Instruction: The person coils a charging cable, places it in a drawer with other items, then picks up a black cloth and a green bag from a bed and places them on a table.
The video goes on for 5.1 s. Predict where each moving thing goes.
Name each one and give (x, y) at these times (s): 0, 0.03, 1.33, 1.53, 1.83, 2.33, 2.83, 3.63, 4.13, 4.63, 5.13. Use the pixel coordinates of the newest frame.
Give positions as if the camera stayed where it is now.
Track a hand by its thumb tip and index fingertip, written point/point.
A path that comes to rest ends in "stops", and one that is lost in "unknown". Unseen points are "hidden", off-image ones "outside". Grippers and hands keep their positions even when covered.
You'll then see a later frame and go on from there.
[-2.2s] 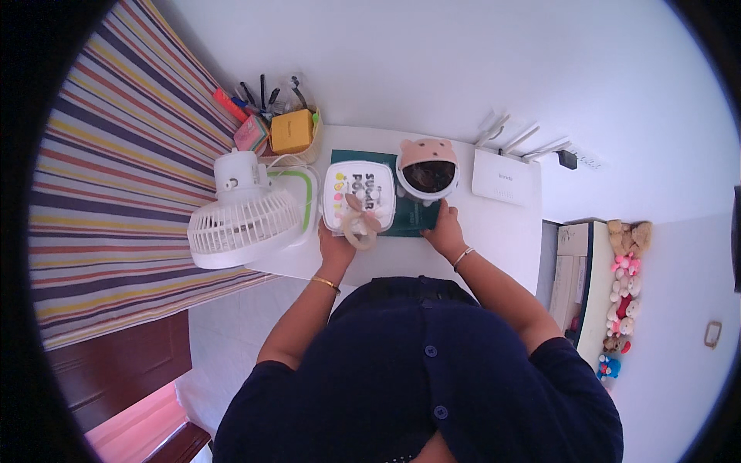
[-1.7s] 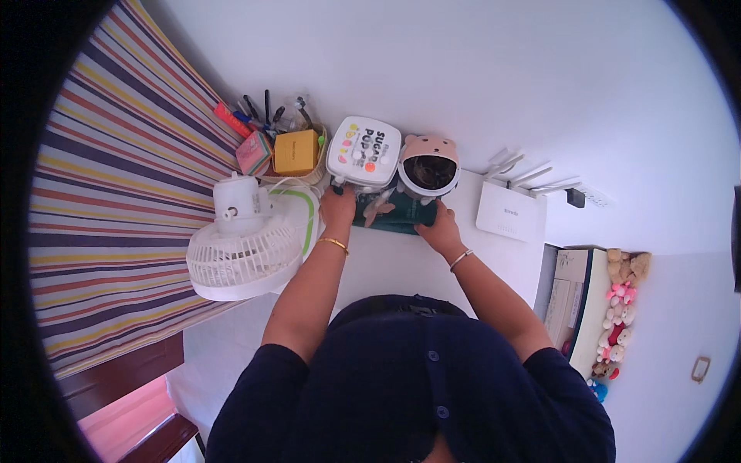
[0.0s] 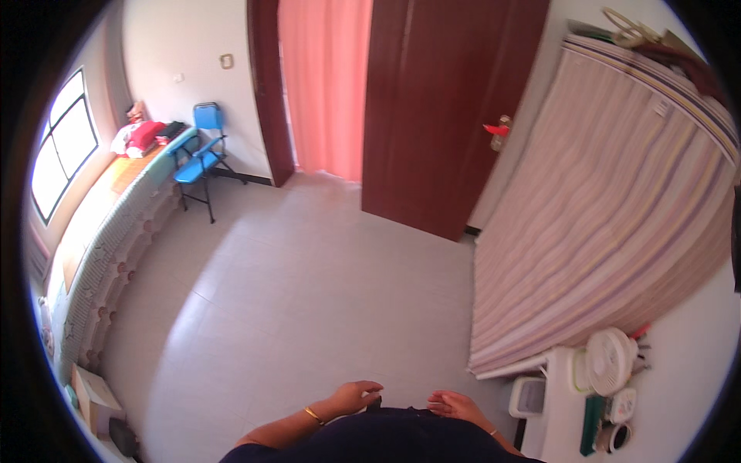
pink door curtain panel: (306, 87) (306, 87) (306, 87) (306, 87) (297, 68) (279, 60) (376, 46) stops
pink door curtain panel: (346, 90) (346, 90) (346, 90) (346, 90) (359, 41) (381, 58) (366, 61) (379, 47) stops
left hand: (379, 394)/(383, 386) (374, 388)/(377, 381) (309, 76)/(314, 77) (316, 68)/(319, 69) (329, 64)/(332, 65) (318, 59)/(315, 56) (320, 60)/(321, 59) (321, 66)/(323, 63) stops
right hand: (446, 393)/(434, 393) (441, 387)/(428, 387) (327, 76)/(326, 76) (330, 67)/(329, 68) (337, 63)/(336, 62) (354, 54)/(359, 50) (349, 57)/(351, 53) (327, 66)/(326, 61) (320, 65)/(318, 62) stops

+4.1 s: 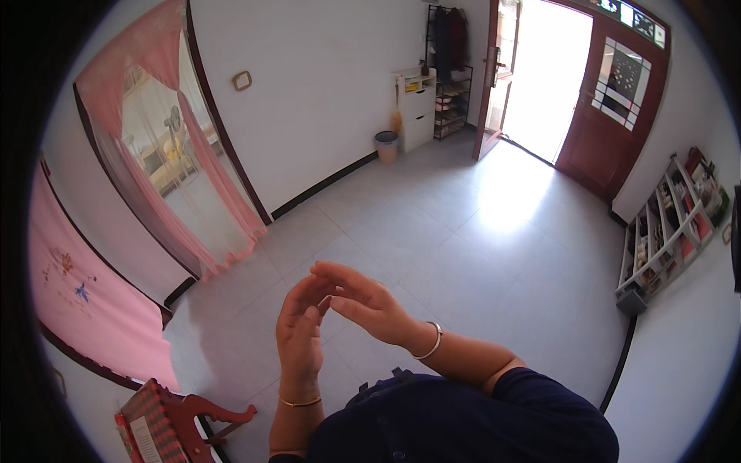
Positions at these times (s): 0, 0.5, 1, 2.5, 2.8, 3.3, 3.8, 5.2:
left hand: (313, 307)/(314, 275) (330, 306)/(333, 275) (328, 312)/(331, 284) (299, 312)/(305, 288) (315, 309)/(323, 283) (329, 316)/(337, 292) (397, 311)/(406, 293) (411, 307)/(421, 284)
right hand: (336, 302)/(319, 266) (350, 305)/(336, 272) (351, 312)/(335, 280) (387, 282)/(373, 257) (410, 273)/(399, 246) (406, 300)/(397, 268) (467, 314)/(461, 287) (472, 310)/(459, 283)

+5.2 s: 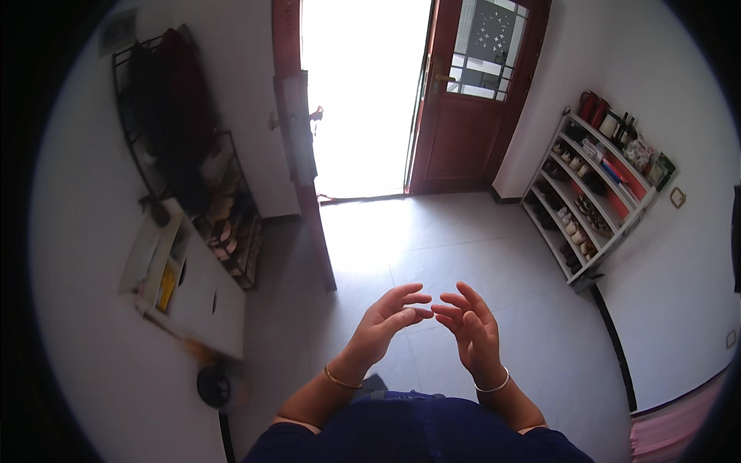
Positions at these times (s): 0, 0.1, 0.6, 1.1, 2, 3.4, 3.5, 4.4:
striped mesh door screen: (364, 98) (364, 98) (364, 98) (364, 98) (270, 186) (161, 256) (159, 255) (173, 244)
left hand: (410, 307)/(420, 284) (412, 297)/(422, 274) (417, 289)/(425, 265) (402, 280)/(410, 254) (366, 284)/(368, 251) (293, 253)/(276, 232) (292, 252)/(275, 231) (311, 237)/(293, 216)
right hand: (470, 310)/(458, 283) (473, 306)/(461, 276) (476, 295)/(461, 267) (461, 284)/(446, 254) (405, 221)/(431, 190) (348, 286)/(349, 255) (347, 283)/(348, 253) (351, 277)/(349, 248)

